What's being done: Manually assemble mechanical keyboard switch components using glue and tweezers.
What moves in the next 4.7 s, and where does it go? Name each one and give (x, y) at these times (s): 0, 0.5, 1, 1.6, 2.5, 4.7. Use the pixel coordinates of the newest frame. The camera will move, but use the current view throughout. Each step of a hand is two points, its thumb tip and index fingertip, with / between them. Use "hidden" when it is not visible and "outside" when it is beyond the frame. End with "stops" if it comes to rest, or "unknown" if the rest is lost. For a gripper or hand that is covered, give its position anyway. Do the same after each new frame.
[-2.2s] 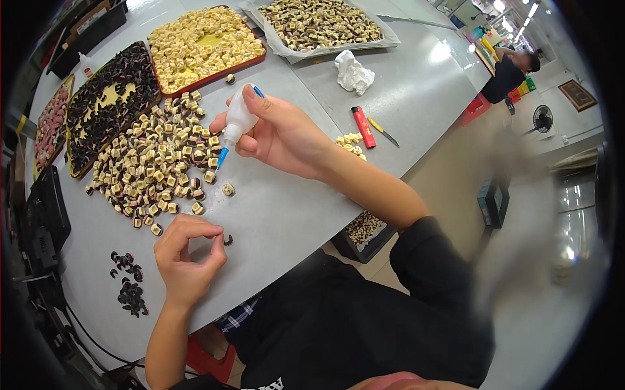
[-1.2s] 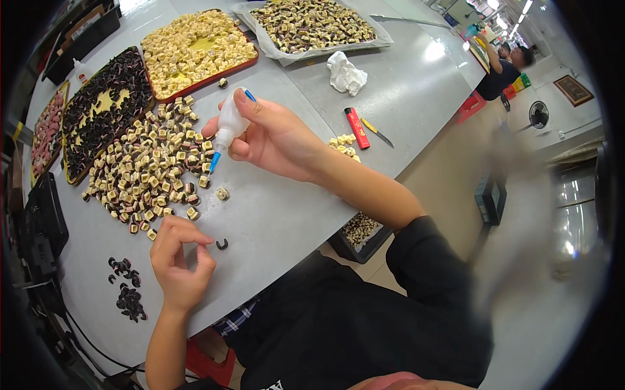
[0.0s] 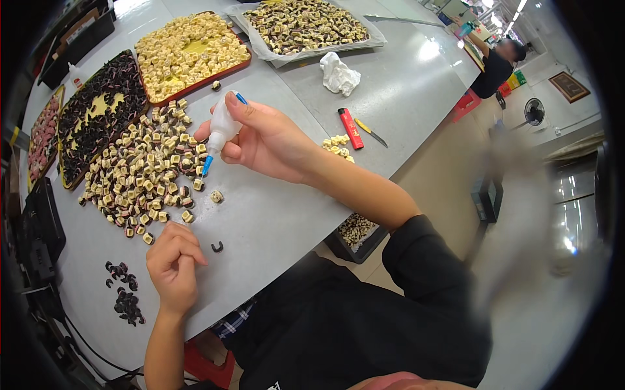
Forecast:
glue bottle with blue nozzle: (223, 124) (222, 124) (222, 123) (223, 121) (235, 119) (214, 191)
left hand: (193, 258)/(199, 260) (205, 241)/(196, 230) (200, 244)/(198, 233) (192, 250)/(194, 241) (227, 250)/(214, 240) (220, 251)/(214, 235)

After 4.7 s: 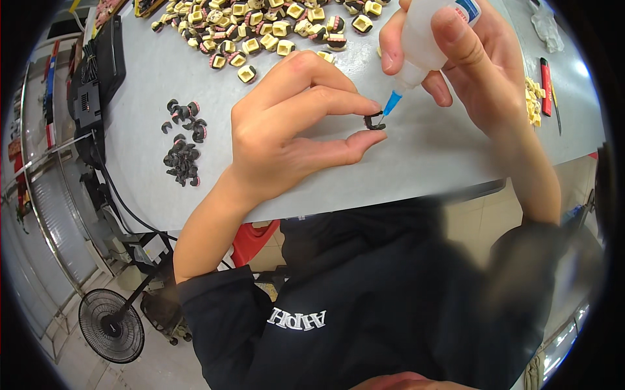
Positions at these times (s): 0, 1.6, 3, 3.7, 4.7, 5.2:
glue bottle with blue nozzle: (427, 41) (430, 40) (519, 24) stops
black C-shaped plastic piece: (373, 121) hidden (367, 117) (365, 124) (392, 129) (401, 135)
right hand: (444, 0)/(420, 11) outside (526, 45)/(545, 48) (501, 72)/(506, 58) (417, 126)/(404, 77) (416, 143)/(402, 77)

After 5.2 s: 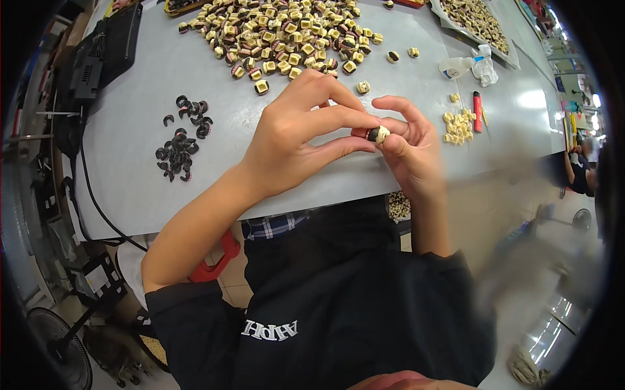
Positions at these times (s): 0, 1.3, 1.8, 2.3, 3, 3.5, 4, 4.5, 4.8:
black C-shaped plastic piece: (373, 135) (373, 133) (369, 126) (372, 127) (371, 145) (374, 144) (352, 111) (330, 84) hidden
small cream plastic piece: (383, 135) (383, 133) (380, 130) (384, 133) (380, 147) (382, 141) (375, 148) (332, 88) hidden
left hand: (359, 145)/(375, 123) (357, 139)/(376, 115) (354, 137)/(372, 110) (358, 142)/(374, 112) (338, 148)/(374, 126) (343, 143)/(375, 126) (349, 144)/(375, 133) (326, 99)/(342, 76) (327, 87)/(349, 61)
right hand: (383, 139)/(372, 101) (384, 137)/(377, 91) (388, 133)/(377, 114) (388, 134)/(376, 124) (384, 148)/(384, 141) (380, 144)/(393, 104) (374, 144)/(394, 106) (462, 127)/(403, 58) (440, 160)/(395, 74)

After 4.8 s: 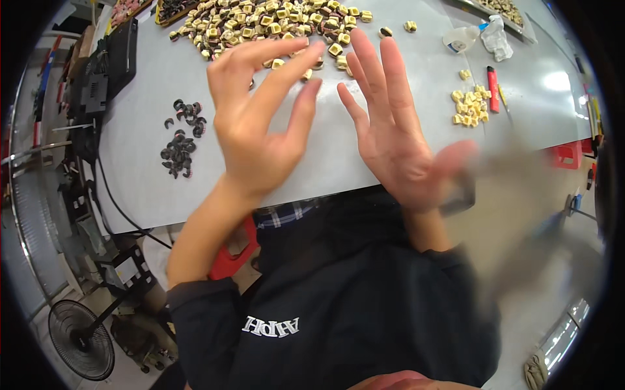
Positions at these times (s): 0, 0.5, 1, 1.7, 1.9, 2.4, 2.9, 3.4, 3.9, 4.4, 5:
left hand: (302, 78)/(314, 48) (387, 141)/(386, 126) (388, 156)/(383, 145) (363, 148)/(357, 141) (359, 151)/(351, 143) (352, 147)/(347, 144) (353, 152)/(348, 149) (348, 150)/(347, 145) (343, 149)/(343, 145) (357, 150)/(353, 142) (364, 150)/(364, 145)
right hand: (449, 145)/(382, 53) (466, 149)/(397, 60) (423, 213)/(359, 73) (377, 249)/(358, 80) (373, 251)/(361, 82) (358, 253)/(355, 84) (382, 260)/(351, 82) unknown

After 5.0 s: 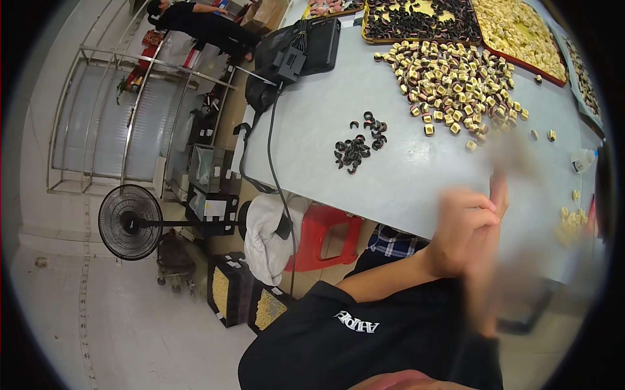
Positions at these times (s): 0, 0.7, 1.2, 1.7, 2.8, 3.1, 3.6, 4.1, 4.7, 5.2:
left hand: (488, 221)/(490, 218) (489, 248)/(490, 215) (492, 228)/(490, 220) (491, 223)/(489, 215) (481, 218)/(483, 210) (479, 216)/(481, 211) (461, 213)/(454, 193) (441, 201)/(435, 190) (431, 195)/(417, 182) (429, 208)/(422, 191)

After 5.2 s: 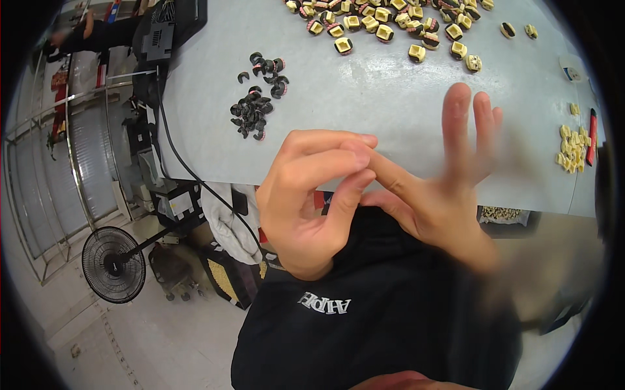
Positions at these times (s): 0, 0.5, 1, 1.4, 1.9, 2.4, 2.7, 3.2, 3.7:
left hand: (374, 168)/(351, 154) (353, 148)/(358, 140) (360, 141)/(360, 131) (355, 135)/(358, 126) (352, 135)/(355, 130) (358, 133)/(358, 128) (358, 133)/(356, 127) (364, 135)/(361, 129) (366, 135)/(363, 130)
right hand: (366, 192)/(364, 141) (377, 176)/(371, 141) (377, 173)/(369, 138) (371, 170)/(367, 134) (366, 172)/(366, 137) (369, 171)/(369, 138) (373, 169)/(367, 134) unknown

